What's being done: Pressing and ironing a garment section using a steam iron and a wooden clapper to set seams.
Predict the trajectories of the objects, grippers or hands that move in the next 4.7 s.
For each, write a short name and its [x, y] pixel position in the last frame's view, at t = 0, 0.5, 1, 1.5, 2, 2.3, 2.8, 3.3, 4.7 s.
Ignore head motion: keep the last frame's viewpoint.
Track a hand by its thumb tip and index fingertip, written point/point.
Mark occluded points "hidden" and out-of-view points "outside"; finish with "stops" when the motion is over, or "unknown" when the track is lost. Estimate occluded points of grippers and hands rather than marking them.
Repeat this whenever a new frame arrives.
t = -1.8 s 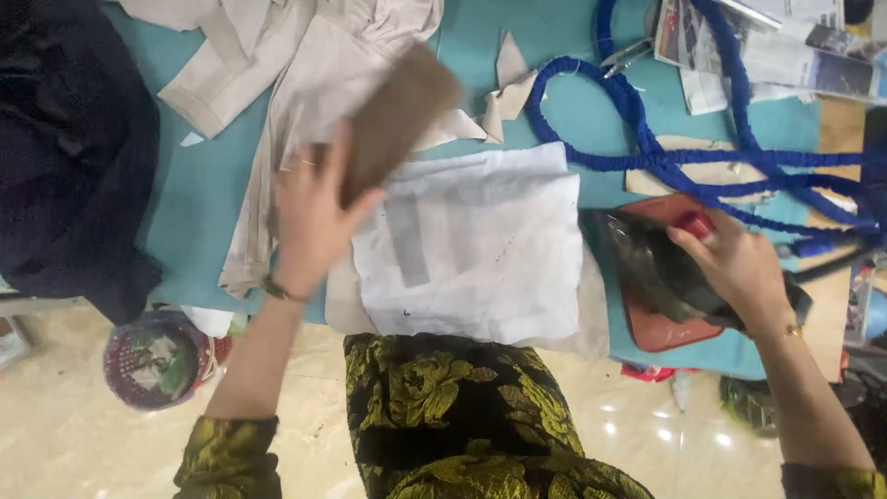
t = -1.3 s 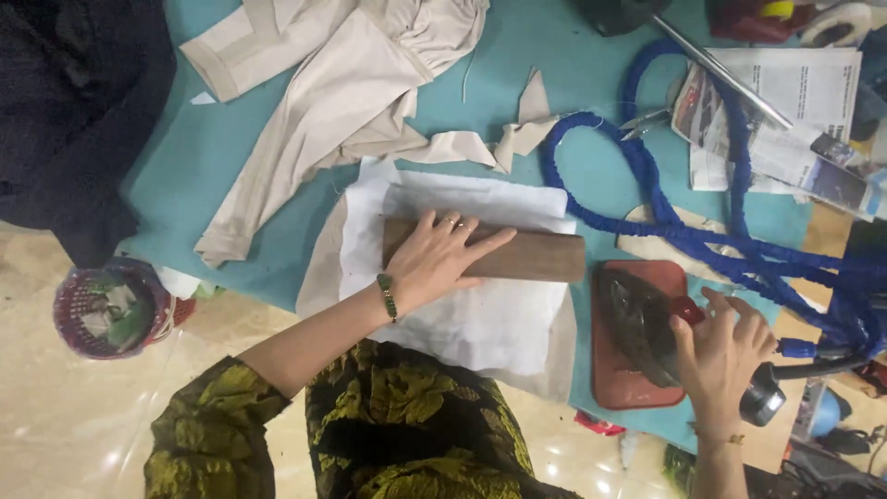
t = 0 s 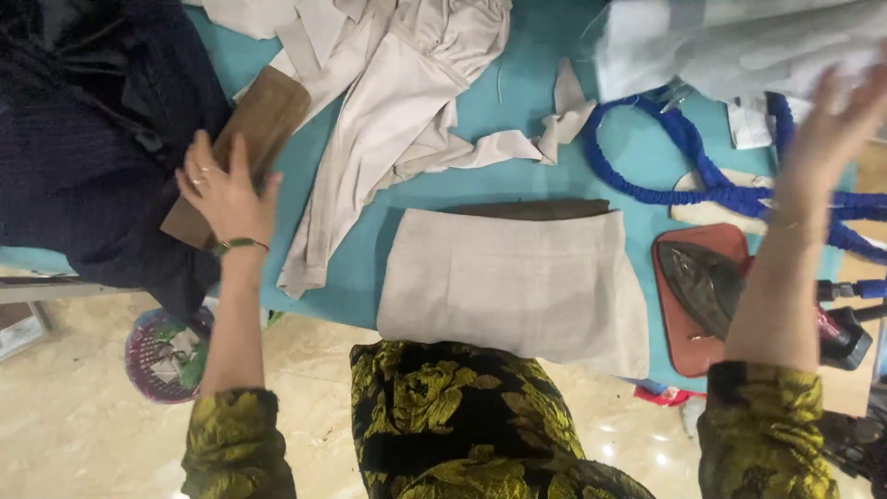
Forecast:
white press cloth: [728, 44] [717, 85] stops
beige skirt: [510, 284] [515, 282] [523, 287] [537, 315] [478, 395] [473, 452] [525, 343] [505, 290] [505, 314]
left hand: [280, 174]/[244, 138] [445, 225]/[439, 204] [440, 229]/[430, 224] [538, 315]/[523, 303] [396, 480]/[360, 476] outside [397, 280]/[383, 261] [405, 217]/[390, 240] [406, 250]/[398, 246]
right hand: [818, 88]/[872, 43] [615, 213]/[614, 195] [635, 225]/[641, 226] [654, 311]/[659, 297] [631, 491]/[647, 478] outside [709, 283]/[704, 292] [622, 222]/[615, 231] [550, 282]/[555, 276]

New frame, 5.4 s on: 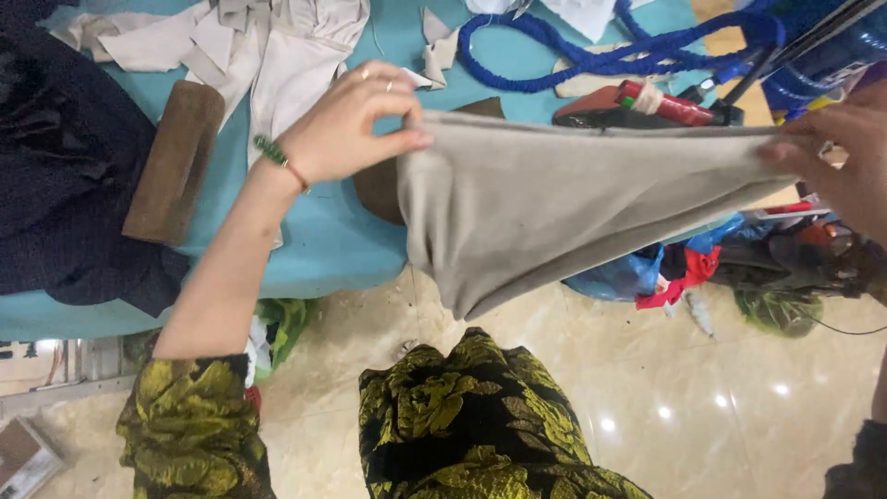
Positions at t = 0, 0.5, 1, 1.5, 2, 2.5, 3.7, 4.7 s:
beige skirt: [547, 194] [687, 239] [735, 378] [639, 384] [628, 355] [606, 394] outside outside
left hand: [427, 143]/[407, 143] [589, 161]/[537, 153] [565, 295]/[526, 299] [519, 310]/[525, 265] [509, 304]/[502, 288] [473, 367]/[463, 361] outside outside
right hand: [760, 149]/[785, 137] outside outside outside [858, 302]/[872, 284] [778, 383]/[773, 366] outside outside

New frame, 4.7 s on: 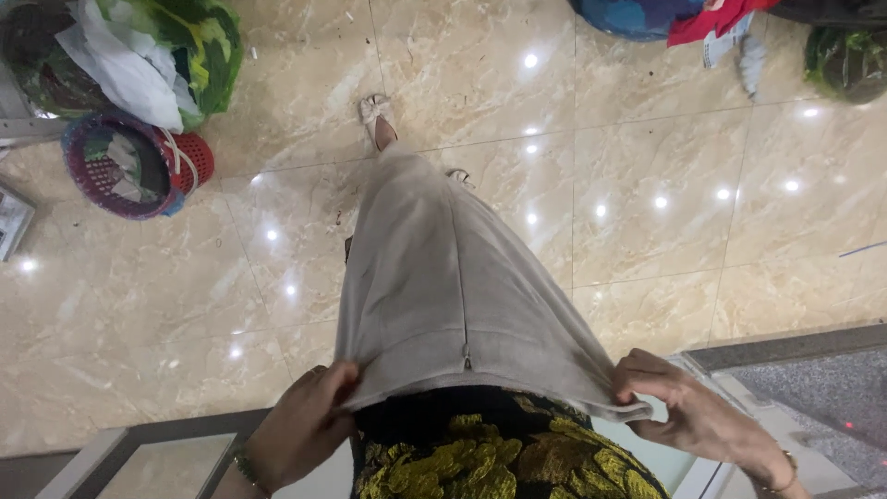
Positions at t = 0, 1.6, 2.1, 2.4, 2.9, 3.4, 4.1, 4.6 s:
beige skirt: [457, 291] [281, 201] hidden hidden outside outside outside outside
left hand: [346, 419]/[356, 395] [188, 297]/[180, 285] unknown
right hand: [629, 432]/[612, 412] [548, 173]/[520, 161] unknown

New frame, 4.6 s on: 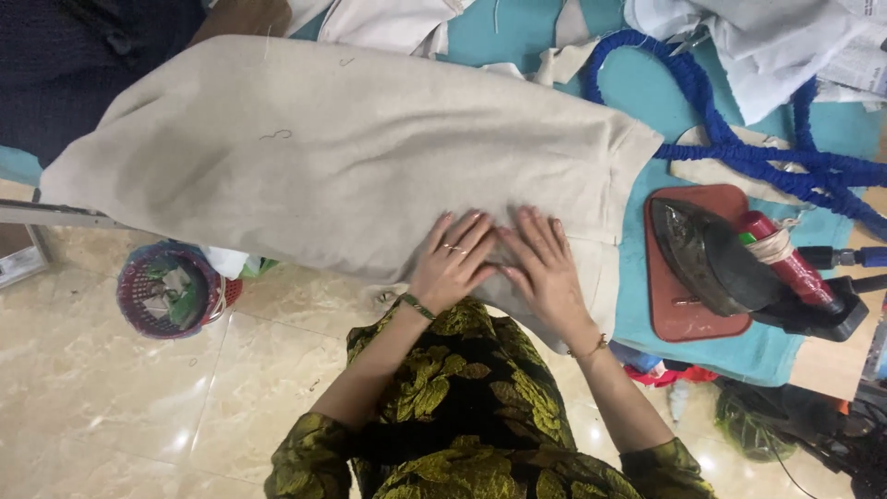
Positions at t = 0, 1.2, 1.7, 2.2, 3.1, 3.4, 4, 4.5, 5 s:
steam iron with red handle: [741, 263] [742, 262] [578, 242] [631, 256] [620, 197] [589, 223] [664, 284] [564, 252] [661, 311]
beige skirt: [367, 166] [414, 167] [385, 140] [385, 140] [371, 183] [378, 179] [369, 171] stops
left hand: [502, 266]/[500, 230] [428, 225]/[424, 186] [390, 182]/[388, 144] [375, 174]/[369, 135] [507, 117]/[512, 96] [508, 103]/[506, 87] [444, 173]/[448, 139] [372, 187]/[365, 151] [367, 186]/[362, 153]
right hand: [497, 265]/[498, 227] [740, 245]/[771, 235] [551, 259]/[578, 229] [605, 257]/[640, 234] [594, 181]/[630, 161] [562, 228]/[596, 202] [655, 276]/[687, 269] [532, 271]/[565, 251] [642, 323]/[663, 304]

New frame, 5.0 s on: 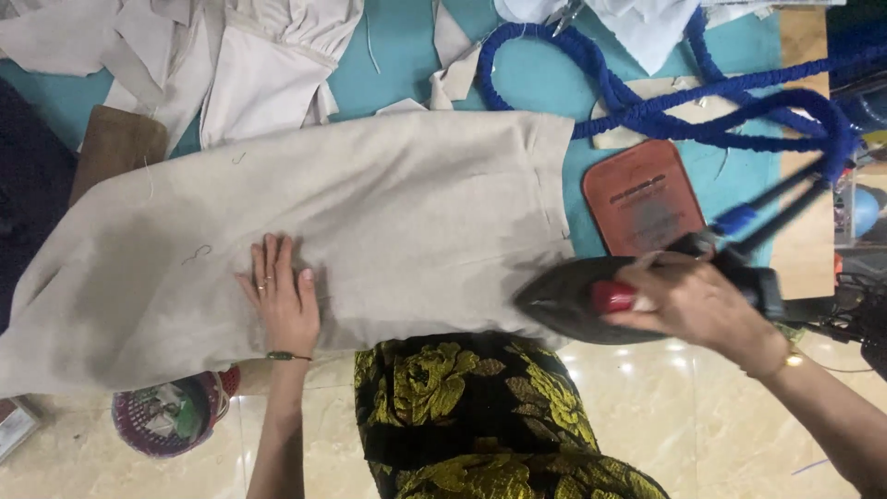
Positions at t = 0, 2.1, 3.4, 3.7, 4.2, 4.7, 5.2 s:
steam iron with red handle: [624, 297] [692, 230] [692, 230] [692, 230] [692, 230] [691, 228] [554, 234]
beige skirt: [305, 243] [413, 166] [392, 218] [378, 209] [385, 203] [378, 220] [379, 213]
left hand: [306, 271]/[291, 239] [222, 371]/[193, 369] [225, 422]/[224, 414] [302, 327]/[265, 331] [334, 272]/[306, 248] [396, 286]/[368, 249] [275, 359]/[247, 376]
right hand: [609, 317]/[624, 287] [645, 34]/[640, 20] [574, 269]/[581, 270] [491, 279]/[478, 241] [511, 165]/[509, 118] [693, 214]/[701, 189] [562, 240]/[571, 200]

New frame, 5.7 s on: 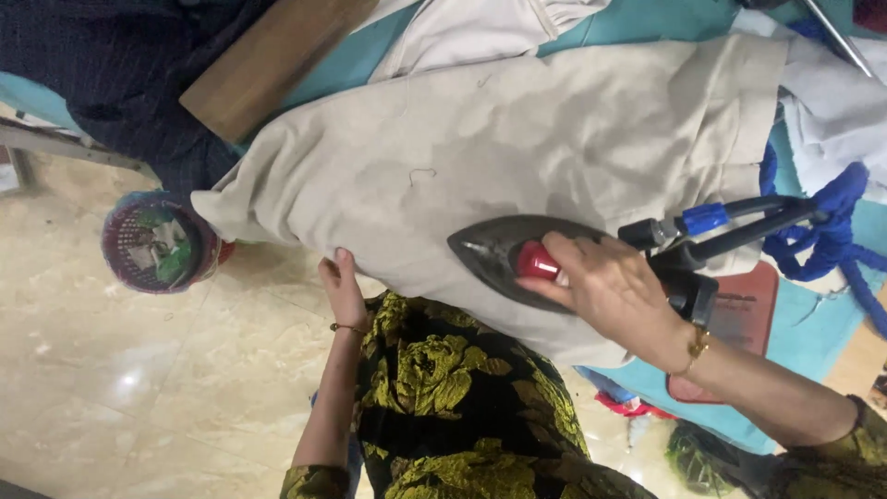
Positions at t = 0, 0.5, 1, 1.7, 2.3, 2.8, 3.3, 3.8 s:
steam iron with red handle: [552, 263] [640, 250] [602, 256] [581, 281] [644, 266] [583, 277] [657, 326] [769, 373]
beige skirt: [492, 187] [501, 188] [492, 186] [488, 181] [493, 180] [493, 175] [497, 183] [541, 192]
left hand: [342, 247]/[328, 254] [336, 254]/[326, 241] [332, 255]/[323, 243] [327, 250]/[326, 246] [334, 252]/[329, 244] [334, 254]/[326, 245] [330, 256]/[312, 250] [340, 231]/[301, 217]
right hand: [532, 290]/[555, 253] [611, 251]/[646, 222] [562, 262]/[597, 230] [538, 291]/[571, 257] [610, 254]/[650, 228] [540, 289]/[577, 255] [651, 325]/[660, 297] [819, 354]/[799, 366]

